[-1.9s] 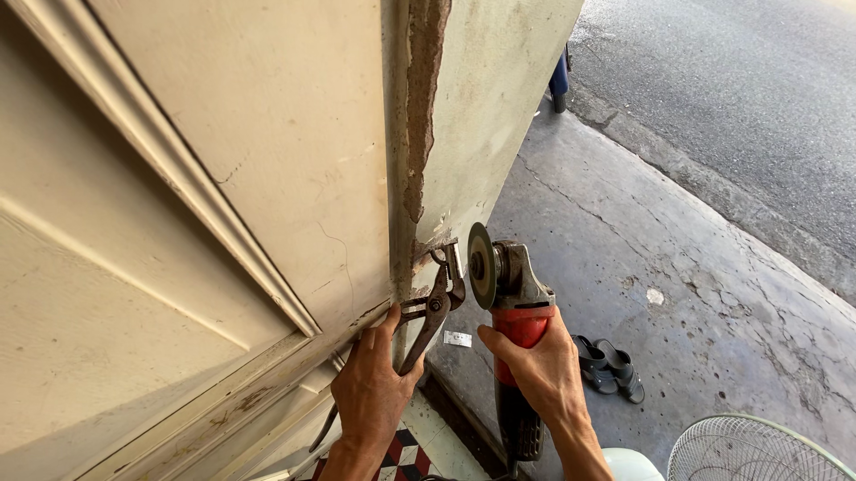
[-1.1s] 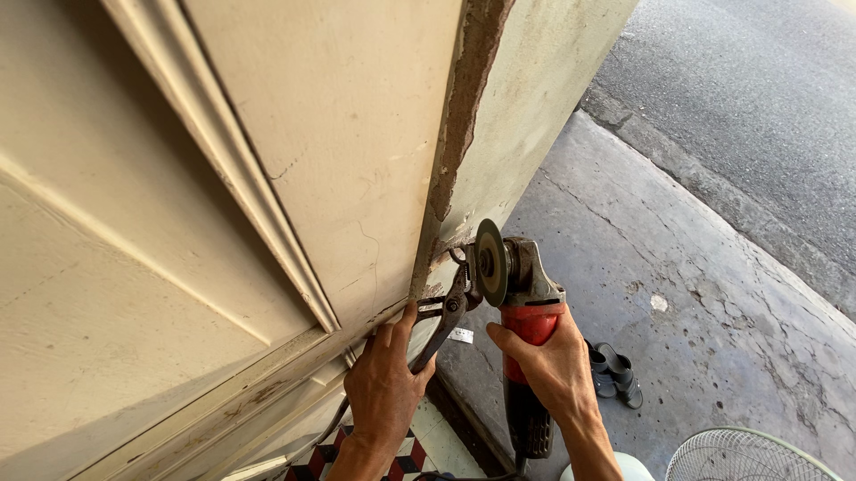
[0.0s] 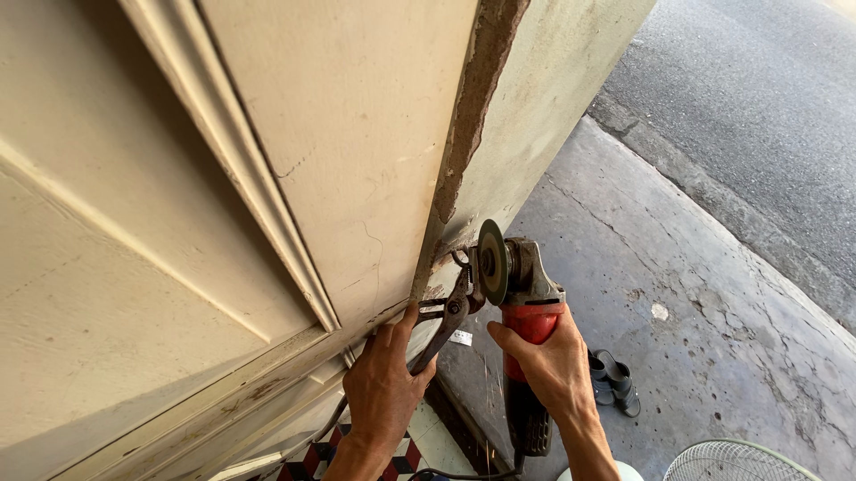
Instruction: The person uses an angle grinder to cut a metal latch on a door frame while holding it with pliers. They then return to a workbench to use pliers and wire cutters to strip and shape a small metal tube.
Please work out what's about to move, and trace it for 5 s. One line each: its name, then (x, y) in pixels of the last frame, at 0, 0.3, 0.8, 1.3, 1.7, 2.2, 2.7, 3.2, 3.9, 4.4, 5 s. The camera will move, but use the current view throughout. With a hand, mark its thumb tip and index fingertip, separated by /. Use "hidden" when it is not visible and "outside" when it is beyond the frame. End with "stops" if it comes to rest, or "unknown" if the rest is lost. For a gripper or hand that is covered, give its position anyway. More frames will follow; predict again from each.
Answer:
red and black angle grinder: (528, 325) (527, 325) (529, 327) (539, 327) (626, 307) (632, 302) (596, 322) outside outside outside outside
large metal groove-joint pliers: (449, 315) (449, 316) (452, 316) (454, 315) (528, 351) (574, 360) (553, 397) outside outside outside outside
small shiny metal tube: (475, 266) (475, 265) (477, 267) (478, 266) (554, 286) (598, 310) (572, 341) outside outside outside outside
left hand: (436, 361)/(411, 307) (437, 358)/(412, 308) (441, 362)/(414, 309) (441, 360)/(415, 305) (536, 387)/(514, 344) (579, 396)/(546, 347) (550, 434)/(522, 392) outside outside outside outside
right hand: (495, 331)/(524, 314) (495, 331)/(525, 315) (496, 332)/(526, 318) (507, 326)/(528, 314) (619, 282)/(615, 283) (623, 286)/(619, 286) (582, 315)/(575, 314) outside/(428, 476) outside outside outside

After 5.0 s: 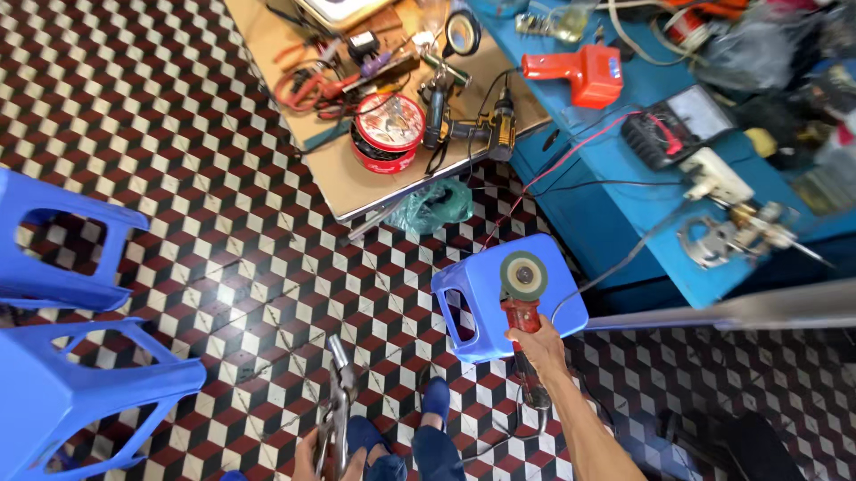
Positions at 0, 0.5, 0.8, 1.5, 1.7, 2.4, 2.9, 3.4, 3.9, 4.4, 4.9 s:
red and black angle grinder: (524, 318) (513, 285) (521, 294) (543, 282) stops
large metal groove-joint pliers: (336, 421) (389, 380) (390, 361) (279, 246) (223, 220) outside outside outside outside outside outside
small shiny metal tube: (337, 351) (388, 334) (390, 317) (273, 175) (215, 147) outside outside outside outside outside outside
left hand: (359, 444)/(319, 424) (405, 400)/(372, 384) (410, 391)/(377, 372) (304, 262)/(271, 255) (254, 242)/(214, 240) outside outside outside outside outside outside
right hand: (508, 335)/(524, 322) (499, 293)/(518, 285) (506, 305)/(531, 291) (370, 315)/(374, 308) (251, 298)/(259, 277) (239, 50)/(228, 57) outside/(287, 1) outside outside outside outside

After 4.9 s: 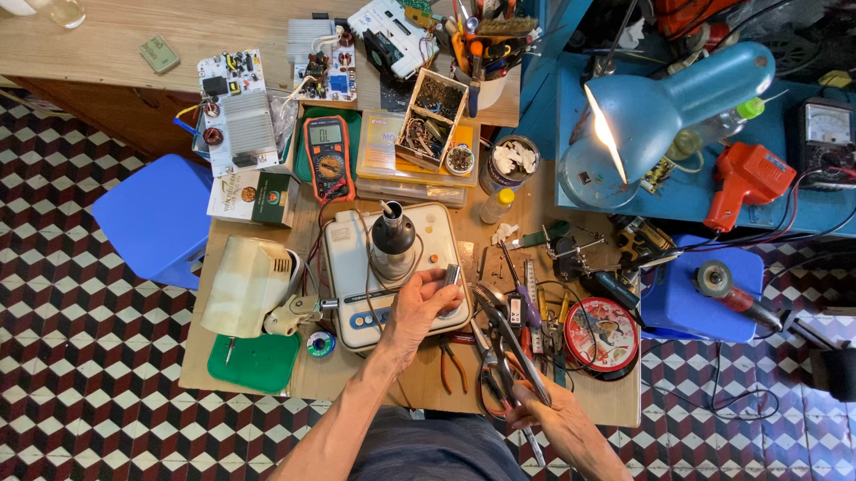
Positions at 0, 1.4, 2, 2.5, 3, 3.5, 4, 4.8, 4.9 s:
large metal groove-joint pliers: (503, 347) (521, 360) (551, 364) (535, 384) (530, 377) (540, 345) (539, 278) (543, 259) (542, 259)
small shiny metal tube: (451, 275) (459, 290) (482, 309) (506, 329) (502, 340) (506, 256) (537, 223) (534, 218) (531, 216)
left hand: (452, 288)/(447, 275) (448, 297)/(445, 288) (522, 307)/(530, 306) (492, 336)/(491, 333) (488, 350)/(490, 343) (496, 265)/(494, 255) (523, 219)/(522, 228) (531, 223)/(531, 221) (527, 220)/(530, 217)
right hand: (518, 388)/(509, 363) (513, 396)/(495, 390) (526, 437)/(512, 426) (526, 456)/(515, 433) (493, 389)/(475, 378) (531, 365)/(531, 346) (531, 304)/(537, 277) (536, 273)/(547, 265) (537, 275)/(551, 265)

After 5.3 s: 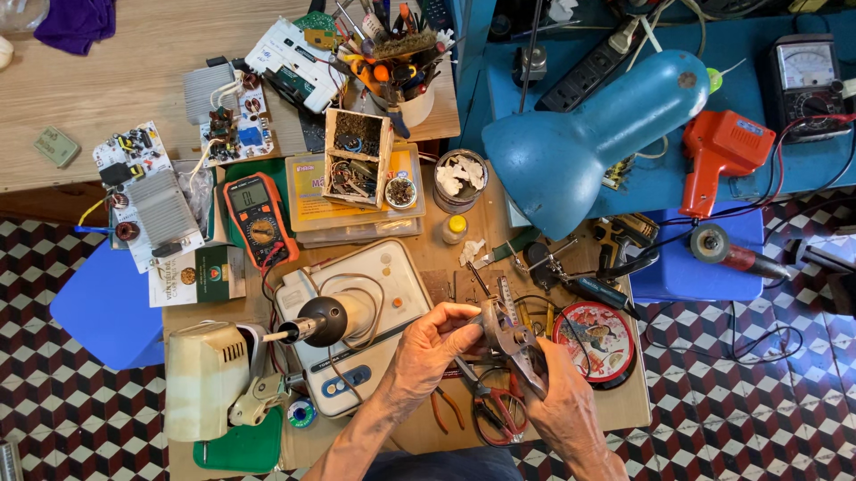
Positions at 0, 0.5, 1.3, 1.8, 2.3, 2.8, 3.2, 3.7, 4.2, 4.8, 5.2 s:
large metal groove-joint pliers: (514, 347) (525, 347) (513, 358) (532, 355) (510, 365) (531, 369) (522, 380) (534, 389) (568, 433) (545, 432) (525, 463)
small shiny metal tube: (477, 321) (485, 300) (475, 317) (458, 297) (465, 297) (464, 300) (468, 305) (458, 305) (414, 351) (368, 412) (414, 410)
left hand: (473, 331)/(480, 316) (478, 320)/(480, 298) (467, 324)/(473, 312) (448, 307)/(463, 299) (456, 299)/(466, 287) (460, 306)/(463, 280) (468, 311)/(464, 286) (459, 304)/(453, 292) (414, 351)/(418, 343) (365, 413)/(376, 398) (397, 406)/(420, 388)
right hand: (520, 373)/(537, 338) (516, 374)/(518, 369) (526, 389)/(521, 333) (527, 384)/(534, 356) (508, 402)/(507, 387) (533, 406)/(528, 411) (522, 414)/(521, 411) (531, 419)/(533, 418) (555, 458)/(572, 455) (531, 463)/(560, 456) outside

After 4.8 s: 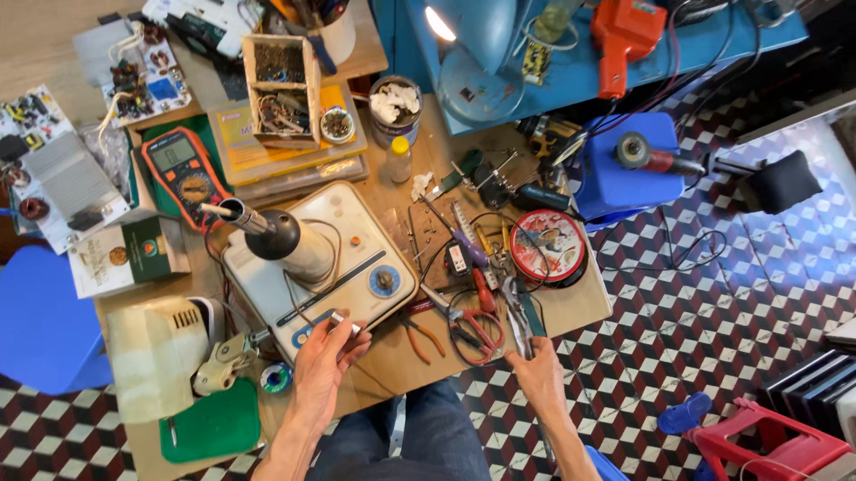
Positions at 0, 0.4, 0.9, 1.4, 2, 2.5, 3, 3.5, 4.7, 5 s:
large metal groove-joint pliers: (516, 321) (496, 340) (456, 347) (456, 344) (458, 344) (460, 343) (444, 349) (441, 349) (475, 335) (521, 236)
small shiny metal tube: (345, 325) (386, 300) (377, 292) (392, 300) (392, 286) (396, 298) (398, 304) (408, 299) (357, 318) (351, 316)
left hand: (341, 323)/(351, 313) (369, 297)/(389, 281) (355, 288)/(378, 269) (392, 305)/(394, 277) (398, 305)/(397, 275) (386, 296)/(397, 289) (388, 288)/(398, 290) (390, 285)/(405, 284) (350, 292)/(367, 288) (336, 306)/(347, 297)
right hand: (508, 349)/(533, 339) (489, 366)/(487, 384) (463, 376)/(457, 386) (463, 372)/(457, 383) (464, 372)/(457, 377) (471, 369)/(469, 380) (463, 377)/(456, 400) (452, 373)/(446, 395) (480, 364)/(488, 381) (521, 272)/(538, 237)

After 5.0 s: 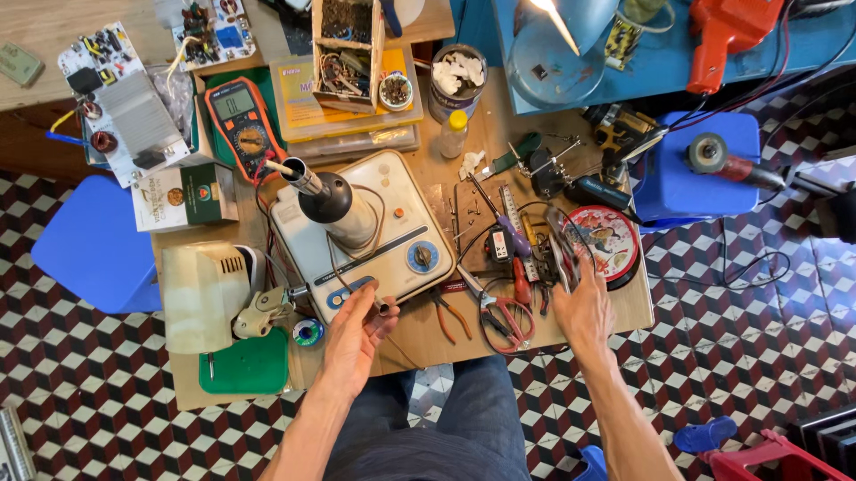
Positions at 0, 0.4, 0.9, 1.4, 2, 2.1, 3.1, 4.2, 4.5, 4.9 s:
large metal groove-joint pliers: (567, 251) (548, 226) (561, 251) stops
small shiny metal tube: (377, 306) (366, 311) (388, 304) (423, 304) (435, 281) (439, 280) (452, 263) (438, 258) stops
red and black handled pliers: (543, 287) (543, 287) (543, 287) (544, 289) (545, 320) (543, 326) (576, 304) (488, 307) stops
left hand: (364, 293)/(376, 285) (350, 304)/(358, 295) (373, 297)/(382, 292) (407, 290)/(422, 283) (421, 262)/(433, 270) (423, 260)/(435, 268) (432, 246)/(447, 245) (421, 243)/(433, 230) stops
right hand: (559, 288)/(584, 254) (541, 249)/(563, 219) (446, 315)/(454, 297) (542, 296)/(553, 293) (563, 316)/(567, 317) (563, 325)/(568, 328) (604, 305)/(577, 293) (495, 314)/(483, 338) stops

